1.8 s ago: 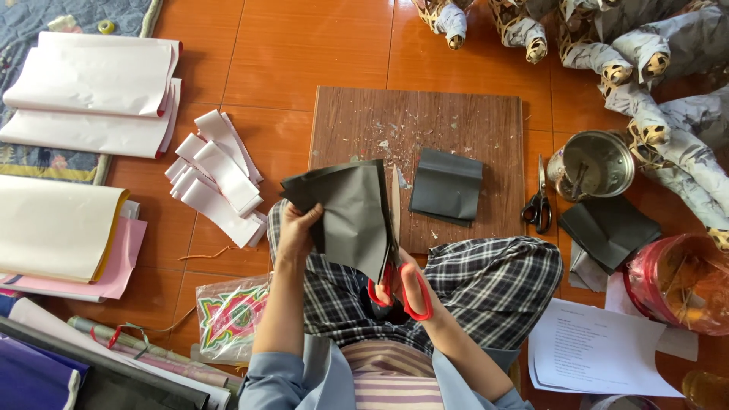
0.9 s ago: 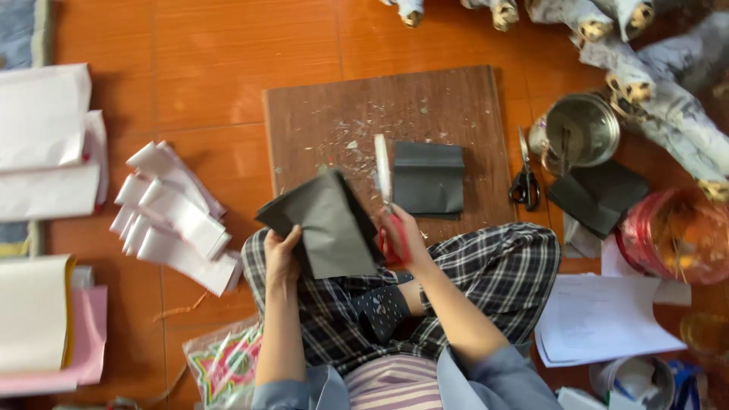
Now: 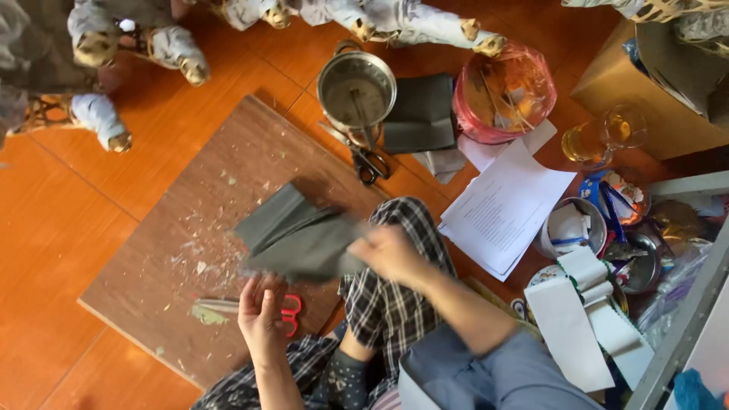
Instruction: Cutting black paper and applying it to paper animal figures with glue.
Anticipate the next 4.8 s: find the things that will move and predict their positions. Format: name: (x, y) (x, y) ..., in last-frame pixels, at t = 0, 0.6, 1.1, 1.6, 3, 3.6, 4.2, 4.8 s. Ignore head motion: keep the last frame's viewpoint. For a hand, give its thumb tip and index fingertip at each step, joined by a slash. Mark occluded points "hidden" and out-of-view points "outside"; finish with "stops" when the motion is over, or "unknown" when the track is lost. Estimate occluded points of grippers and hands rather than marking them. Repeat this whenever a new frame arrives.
black paper sheets: (310, 251) (436, 112) (410, 138) stops
folded black paper sheets: (277, 216) (277, 216) (282, 239) (280, 246) outside outside outside outside
red-handled scissors: (253, 311) (253, 311) (253, 311) (253, 311) (259, 290) (314, 304) (378, 321) outside
left hand: (267, 292)/(257, 275) (257, 258)/(248, 261) (268, 250)/(239, 260) (260, 240)/(236, 259) outside outside outside outside
right hand: (354, 248)/(365, 260) (466, 115)/(478, 97) (328, 250)/(323, 238) (314, 243)/(289, 234) (283, 320)/(260, 310) unknown

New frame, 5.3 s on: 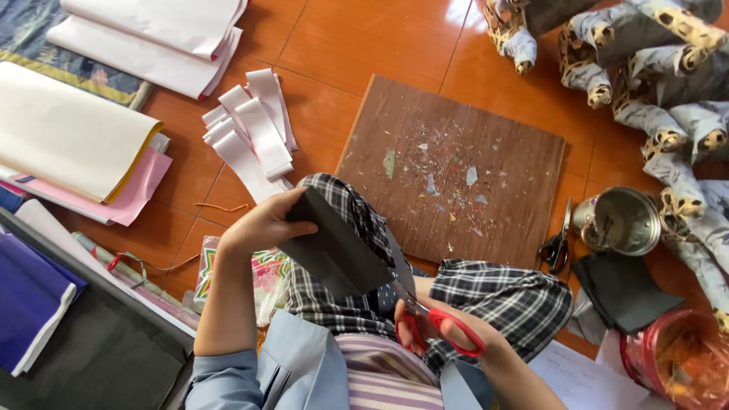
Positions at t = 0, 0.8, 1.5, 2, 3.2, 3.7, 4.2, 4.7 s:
folded black paper sheets: (336, 245) (350, 256) (351, 269) (358, 289) (394, 220) (365, 198) (340, 179) (356, 198)
red-handled scissors: (417, 307) (409, 296) (402, 292) (403, 280) (463, 235) (447, 251) (417, 304) (428, 281)
left hand: (316, 229)/(322, 205) (341, 238)/(348, 215) (354, 248)/(366, 227) (368, 264)/(372, 245) (341, 218)/(349, 197) (348, 209)/(347, 194) (327, 201)/(330, 188) (337, 210)/(329, 188)
right hand: (454, 322)/(397, 318) (428, 314)/(390, 311) (419, 306)/(382, 273) (417, 297)/(386, 256) (422, 248)/(453, 228) (427, 262)/(447, 230) (441, 335)/(396, 310) (466, 299)/(405, 290)

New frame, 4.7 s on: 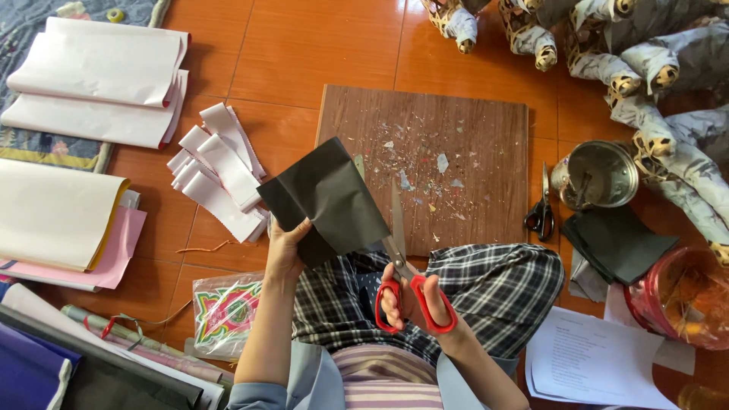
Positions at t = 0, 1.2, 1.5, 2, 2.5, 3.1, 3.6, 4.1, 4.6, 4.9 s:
folded black paper sheets: (326, 202) (345, 226) (340, 227) (347, 235) (298, 237) (337, 253) (385, 239) (623, 293) (602, 265) (602, 265)
red-handled scissors: (402, 268) (405, 259) (404, 257) (407, 248) (415, 217) (427, 211) (427, 211) (427, 211) (414, 224) (474, 198)
left hand: (309, 217)/(297, 198) (326, 229)/(319, 210) (327, 231)/(320, 215) (329, 238)/(324, 222) (299, 228)/(298, 206) (329, 239)/(332, 217) (397, 239)/(395, 214) (406, 244)/(406, 227) (418, 223)/(403, 214) (463, 210)/(462, 212)
right hand: (440, 278)/(384, 281) (428, 269)/(378, 254) (429, 269)/(377, 259) (436, 256)/(386, 257) (411, 224)/(420, 217) (424, 232)/(407, 215) (447, 261)/(470, 238) (662, 298)/(701, 295) (545, 254)/(547, 250) (462, 234)/(486, 206)

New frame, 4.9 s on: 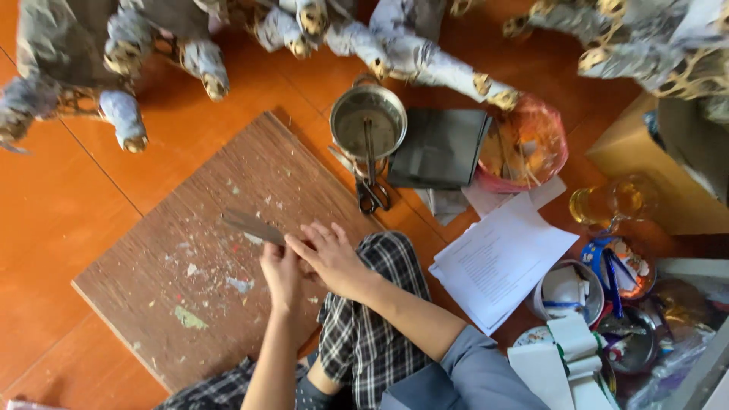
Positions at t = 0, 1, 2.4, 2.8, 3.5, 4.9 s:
paper-covered bamboo animal figure: (63, 46) (63, 46) (55, 177) (82, 224) (100, 205) (100, 205)
left hand: (292, 239)/(295, 238) (159, 392)/(152, 388) (151, 407)/(145, 406) outside outside (267, 359)/(249, 352)
right hand: (303, 275)/(294, 237) (363, 194)/(361, 181) (95, 226)/(76, 225) (172, 305)/(146, 302) outside unknown

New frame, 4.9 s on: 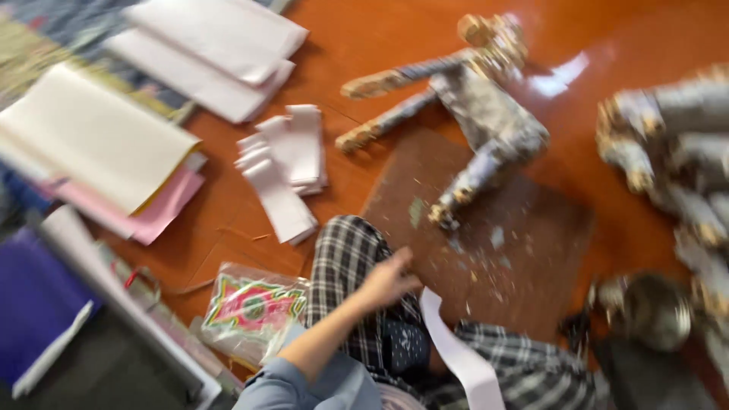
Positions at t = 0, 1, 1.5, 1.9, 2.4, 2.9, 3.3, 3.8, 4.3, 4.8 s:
paper-covered bamboo animal figure: (484, 108) (474, 143) (436, 135) (444, 151) (454, 155) stops
metal glue pot: (647, 311) (647, 311) (647, 311) (647, 301) (643, 274) (599, 254) stops
single black paper square: hidden hidden hidden hidden hidden hidden (657, 391) (645, 388) (682, 402) (477, 288)
left hand: (416, 280)/(411, 261) (396, 229)/(397, 227) (406, 197)/(417, 210) (407, 227)/(412, 235) (380, 232)/(378, 223) (378, 236)/(378, 230) (366, 237)/(364, 231) (369, 241)/(369, 236) (374, 243)/(375, 237) (435, 320)/(442, 317)

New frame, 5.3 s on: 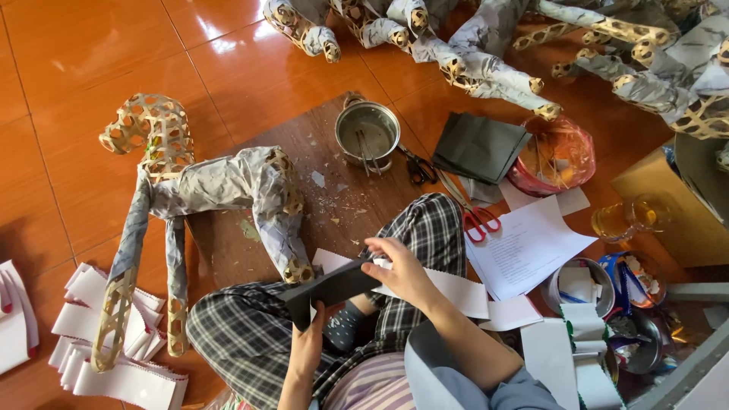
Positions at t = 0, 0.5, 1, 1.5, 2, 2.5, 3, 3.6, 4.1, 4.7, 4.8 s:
single black paper square: (330, 288) (328, 284) (327, 277) (334, 279) (341, 312) (306, 295) (286, 282) (293, 272) (307, 271) (314, 266) (315, 265)
left hand: (318, 302)/(329, 293) (316, 302)/(292, 280) (307, 301)/(282, 289) (318, 304)/(299, 298) (313, 319)/(314, 310) (276, 303)/(286, 291) (278, 294)/(299, 281) (309, 280)/(305, 274) (292, 252)/(288, 245) (301, 245)/(293, 230) (303, 245)/(296, 231)
right hand: (362, 270)/(362, 249) (368, 273)/(368, 268) (371, 271)/(372, 266) (376, 272)/(375, 262) (371, 315)/(358, 282) (334, 271)/(328, 257) (324, 308)/(302, 287) (296, 253)/(304, 246) (294, 247)/(302, 244) (330, 242)/(333, 226) (335, 266)/(340, 249)

